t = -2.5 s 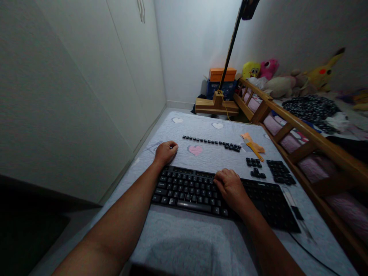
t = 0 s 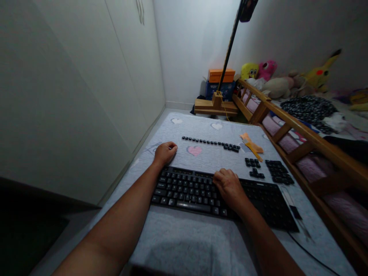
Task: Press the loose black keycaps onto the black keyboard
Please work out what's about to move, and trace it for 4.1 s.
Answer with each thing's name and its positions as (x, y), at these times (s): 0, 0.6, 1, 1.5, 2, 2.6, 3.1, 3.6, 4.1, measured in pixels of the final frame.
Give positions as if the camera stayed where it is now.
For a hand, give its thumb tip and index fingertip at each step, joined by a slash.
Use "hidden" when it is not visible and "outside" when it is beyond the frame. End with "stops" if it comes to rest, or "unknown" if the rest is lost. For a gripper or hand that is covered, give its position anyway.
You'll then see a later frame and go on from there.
small black keycap: (225, 148) (225, 148) (225, 148) (225, 148) (225, 148) (225, 147) (224, 148) (219, 161) (218, 161)
right hand: (215, 180)/(214, 183) (216, 181)/(215, 183) (219, 182)/(215, 183) (222, 179)/(218, 179) (231, 154)/(229, 153) (227, 148)/(226, 145) (227, 149)/(226, 147) (222, 164)/(220, 161) (221, 164)/(219, 162)

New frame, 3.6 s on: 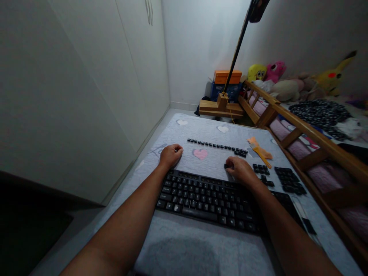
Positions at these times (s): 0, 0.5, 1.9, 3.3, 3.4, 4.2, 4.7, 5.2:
small black keycap: (226, 166) (225, 166) (229, 190) (229, 190) (229, 190) hidden hidden hidden
right hand: (228, 169)/(226, 165) (227, 169)/(225, 167) (230, 192)/(226, 187) (230, 189)/(228, 192) (230, 189)/(228, 192) (230, 190)/(228, 193) (229, 189)/(228, 192) (228, 188)/(226, 191)

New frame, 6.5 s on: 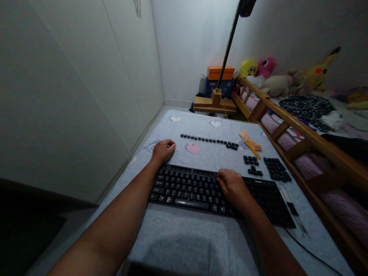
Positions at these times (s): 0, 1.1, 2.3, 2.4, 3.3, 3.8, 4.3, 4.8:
small black keycap: (228, 146) (228, 146) (228, 146) (228, 146) (228, 146) (227, 145) (223, 154) (222, 156)
right hand: (219, 179)/(218, 182) (219, 179)/(218, 183) (230, 157)/(228, 155) (231, 152)/(230, 149) (230, 147)/(228, 146) (229, 147)/(229, 146) (224, 157)/(223, 155) (224, 158)/(222, 157)

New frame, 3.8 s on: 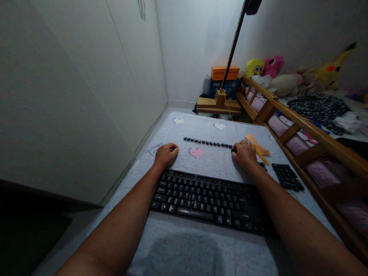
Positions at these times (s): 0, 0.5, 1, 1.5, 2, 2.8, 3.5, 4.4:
small black keycap: (233, 150) (228, 160) (227, 162) (232, 189) (231, 189) (231, 187) (229, 188) hidden
right hand: (235, 151)/(234, 150) (229, 162)/(228, 159) (230, 164)/(227, 162) (234, 191)/(230, 190) (233, 192)/(230, 191) (233, 192)/(230, 190) (233, 191)/(228, 191) (233, 190)/(229, 192)

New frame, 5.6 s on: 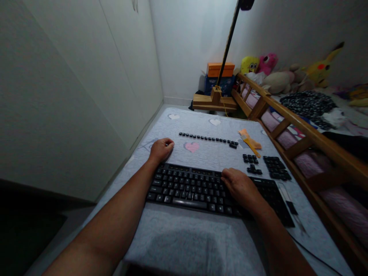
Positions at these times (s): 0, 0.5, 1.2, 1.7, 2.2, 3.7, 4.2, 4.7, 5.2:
wide black keycap: (233, 146) (233, 146) (233, 146) (233, 146) (233, 146) (233, 145) (232, 145) (234, 159) (233, 171)
right hand: (223, 178)/(224, 183) (222, 179)/(224, 182) (223, 178)/(224, 184) (223, 179)/(224, 183) (223, 179)/(224, 183) (234, 148)/(234, 146) (234, 148)/(233, 146) (235, 164)/(232, 160) (236, 177)/(230, 172)

